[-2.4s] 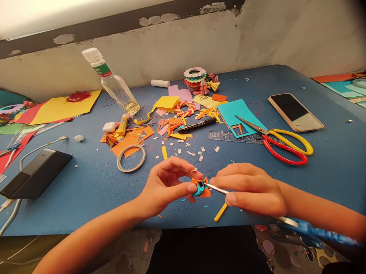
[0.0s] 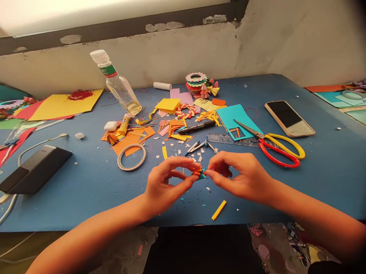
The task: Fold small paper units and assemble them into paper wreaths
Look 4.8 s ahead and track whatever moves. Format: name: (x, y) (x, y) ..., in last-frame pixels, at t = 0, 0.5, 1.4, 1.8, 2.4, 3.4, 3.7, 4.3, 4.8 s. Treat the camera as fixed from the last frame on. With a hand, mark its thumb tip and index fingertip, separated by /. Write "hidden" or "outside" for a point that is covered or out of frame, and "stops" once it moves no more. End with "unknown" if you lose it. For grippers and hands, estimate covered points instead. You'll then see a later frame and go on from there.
orange and teal folded paper wreath: (200, 174) (199, 174) (201, 176) (200, 175) (199, 173) (200, 172) (203, 174) (205, 183) (205, 184)
left hand: (196, 180)/(194, 162) (195, 181)/(195, 165) (197, 183)/(197, 167) (196, 182)/(196, 165) (195, 182)/(199, 168) (195, 173)/(193, 157) (196, 178)/(194, 160) (201, 184)/(198, 160) (202, 188)/(204, 165)
right hand: (210, 173)/(211, 173) (206, 175)/(203, 176) (206, 180)/(206, 181) (206, 176)/(205, 175) (206, 177)/(203, 177) (213, 159)/(217, 162) (209, 167)/(204, 167) (205, 178)/(203, 179) (208, 181)/(204, 183)

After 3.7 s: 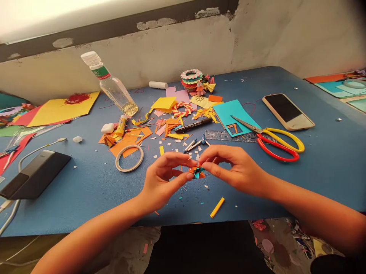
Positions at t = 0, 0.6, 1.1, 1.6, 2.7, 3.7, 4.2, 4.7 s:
orange and teal folded paper wreath: (198, 172) (200, 181) (201, 182) (197, 179) (194, 163) (192, 157) stops
left hand: (192, 177)/(189, 159) (196, 182)/(192, 159) (198, 186)/(199, 164) (192, 181)/(188, 160) (192, 168)/(185, 146) (190, 157)/(184, 143) (190, 158)/(185, 146) (190, 159)/(187, 148)
right hand: (204, 165)/(200, 165) (200, 176)/(199, 177) (204, 179)/(200, 182) (203, 179)/(193, 180) (196, 174)/(196, 161) (197, 153)/(192, 155) (196, 154)/(193, 159) (197, 157)/(192, 159)

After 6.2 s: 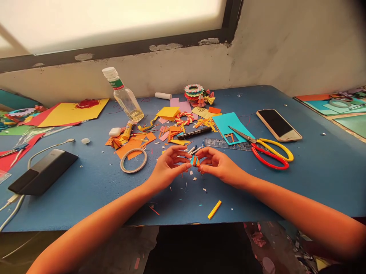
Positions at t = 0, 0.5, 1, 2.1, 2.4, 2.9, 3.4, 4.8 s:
orange and teal folded paper wreath: (195, 161) (195, 164) (195, 163) (194, 166) (194, 165) (193, 166) (194, 166) (195, 177)
left hand: (192, 164)/(187, 149) (192, 166)/(187, 150) (192, 165)/(187, 149) (190, 162)/(190, 153) (191, 162)/(190, 153) (191, 163)/(190, 153) (196, 168)/(193, 160) (193, 175)/(198, 161)
right hand: (198, 167)/(196, 157) (198, 167)/(197, 162) (198, 166)/(198, 161) (199, 163)/(197, 163) (198, 163)/(196, 163) (196, 168)/(195, 164) (197, 170)/(193, 169) (198, 174)/(198, 179)

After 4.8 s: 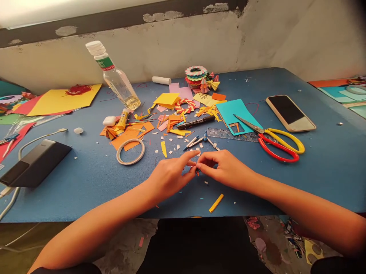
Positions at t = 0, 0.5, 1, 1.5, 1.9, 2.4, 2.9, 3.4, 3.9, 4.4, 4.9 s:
orange and teal folded paper wreath: (197, 170) (199, 175) (200, 178) (202, 178) (201, 176) (202, 177) (200, 177) (200, 176) (200, 176) (201, 169) (203, 166)
left hand: (194, 168)/(199, 153) (194, 174)/(201, 155) (194, 173)/(204, 155) (194, 174)/(204, 156) (192, 172)/(204, 152) (194, 172)/(203, 153) (193, 172)/(202, 157) (194, 172)/(202, 157) (194, 172)/(202, 158) (197, 162)/(198, 145) (203, 177)/(201, 145)
right hand: (199, 167)/(199, 172) (199, 174)/(199, 176) (201, 172)/(201, 175) (200, 171)/(202, 173) (199, 171)/(201, 174) (200, 171)/(200, 174) (200, 170)/(197, 172) (200, 171)/(198, 173) (201, 171)/(200, 173) (201, 166)/(203, 169) (210, 165)/(209, 160)

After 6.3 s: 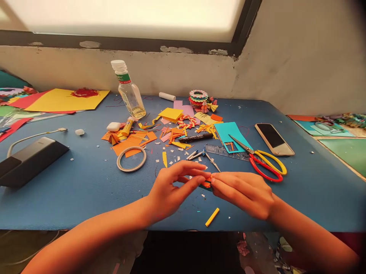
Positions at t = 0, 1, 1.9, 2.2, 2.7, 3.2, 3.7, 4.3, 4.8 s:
left hand: (205, 182)/(206, 170) (212, 182)/(201, 173) (208, 179)/(197, 171) (207, 177)/(195, 172) (207, 180)/(196, 176) (207, 182)/(198, 178) (200, 183)/(207, 185) (198, 180)/(202, 181) (199, 179)/(203, 179)
right hand: (219, 191)/(209, 189) (217, 194)/(213, 193) (214, 188)/(207, 176) (212, 183)/(207, 177) (214, 181)/(209, 179) (212, 181)/(210, 181) (211, 181)/(213, 182) (213, 182)/(205, 183) (211, 185)/(204, 183)

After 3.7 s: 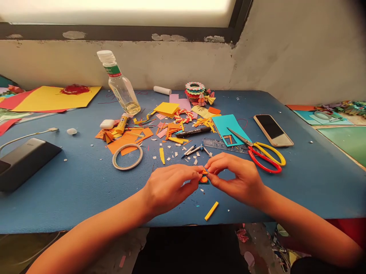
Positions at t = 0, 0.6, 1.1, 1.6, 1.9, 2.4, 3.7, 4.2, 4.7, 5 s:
left hand: (198, 178)/(205, 181) (196, 175)/(199, 176) (197, 174)/(200, 174) (198, 175)/(199, 176) (197, 176)/(199, 175) (199, 178)/(200, 179) (204, 176)/(196, 170) (203, 178)/(195, 174) (203, 181)/(197, 168) (201, 179)/(197, 170)
right hand: (209, 176)/(210, 177) (211, 177)/(202, 178) (209, 180)/(202, 178) (208, 182)/(203, 179) (208, 179)/(204, 177) (209, 184)/(204, 180) (211, 181)/(208, 181) (214, 181)/(208, 178) (212, 180)/(205, 178) (211, 177)/(210, 174)

